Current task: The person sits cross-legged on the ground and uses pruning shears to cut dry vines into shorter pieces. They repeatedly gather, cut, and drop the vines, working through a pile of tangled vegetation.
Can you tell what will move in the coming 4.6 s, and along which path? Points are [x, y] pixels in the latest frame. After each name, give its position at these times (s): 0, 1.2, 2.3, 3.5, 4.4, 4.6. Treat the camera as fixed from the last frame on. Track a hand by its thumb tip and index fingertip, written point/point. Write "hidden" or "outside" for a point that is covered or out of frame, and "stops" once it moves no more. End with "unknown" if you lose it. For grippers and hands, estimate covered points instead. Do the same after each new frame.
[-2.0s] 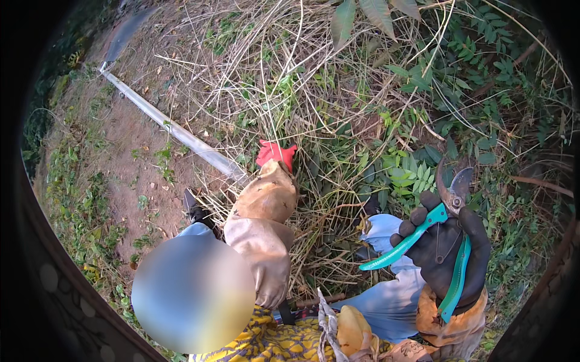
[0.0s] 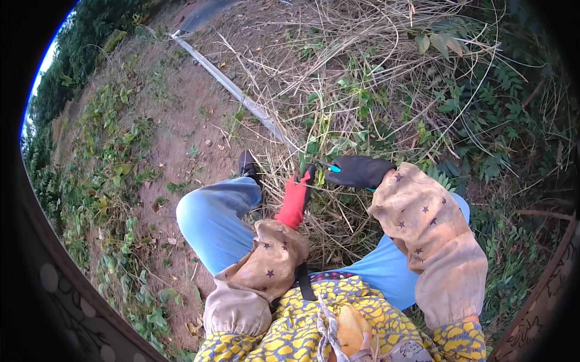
teal-handled pruning shears: [332, 167] [331, 173] [344, 174] [327, 181] [331, 175] [335, 170]
bunch of dry and leafy vines: [313, 152] [314, 157] [319, 160] [313, 157] [317, 166] [317, 163]
left hand: [308, 168]/[311, 175] [320, 174]/[320, 177] [323, 177]/[324, 178] [321, 180]/[321, 171] [322, 184]/[316, 174] [321, 179]/[320, 171]
right hand: [328, 177]/[339, 169] [324, 176]/[338, 165] [335, 180]/[349, 171] [320, 190]/[329, 166] [325, 182]/[335, 164] [327, 176]/[339, 164]

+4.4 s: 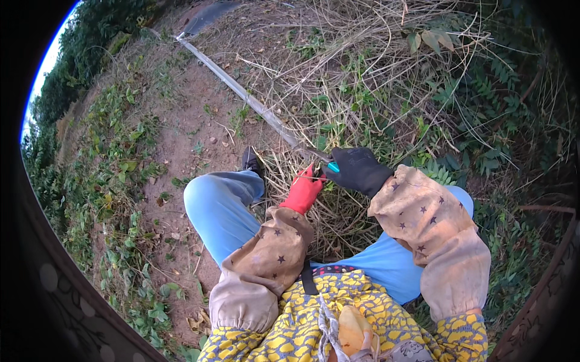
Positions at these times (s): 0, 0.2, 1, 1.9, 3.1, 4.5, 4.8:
teal-handled pruning shears: [332, 166] [335, 160] [349, 196] [344, 191] [342, 200] [356, 203] [363, 198]
bunch of dry and leafy vines: [318, 158] [318, 156] [323, 159] [338, 183] [340, 190] [349, 166] [349, 166]
black work glove: [359, 170] [361, 170] [366, 193] [365, 184] [366, 196] [371, 185] [380, 202]
left hand: [323, 176]/[318, 166] [322, 171]/[321, 163] [314, 172]/[313, 167] [331, 227]/[340, 203] [328, 222]/[331, 198] [320, 197]/[322, 187] [346, 176]/[355, 171]
right hand: [326, 171]/[336, 155] [328, 165]/[339, 155] [333, 176]/[338, 194] [347, 199]/[353, 191] [349, 207]/[353, 200] [345, 172]/[343, 172] [387, 162]/[355, 168]

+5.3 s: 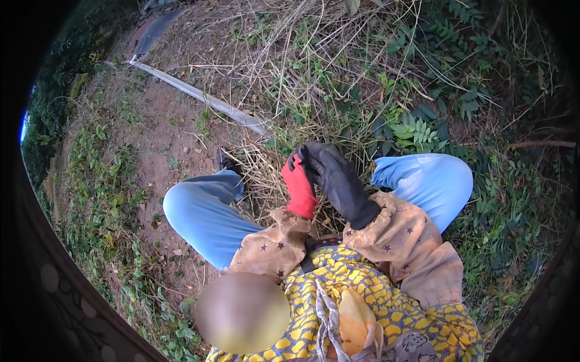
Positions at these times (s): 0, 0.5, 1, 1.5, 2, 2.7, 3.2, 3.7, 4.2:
black work glove: [339, 181] [348, 180] [270, 146] [311, 208] [322, 219] [286, 212] [280, 211] stops
left hand: [297, 149]/[307, 145] [313, 147]/[322, 140] [234, 127]/[237, 117] [314, 212]/[320, 191] [323, 230]/[328, 203] [319, 238]/[316, 213] [312, 232]/[309, 210] [307, 227]/[301, 207] [309, 225]/[301, 204]
right hand: [320, 154]/[307, 146] [337, 146]/[314, 145] [361, 218]/[355, 208] [365, 257]/[362, 241] [365, 297]/[365, 292] [347, 262]/[353, 255] [326, 275]/[326, 271] [318, 261]/[316, 258] [341, 250]/[341, 248]

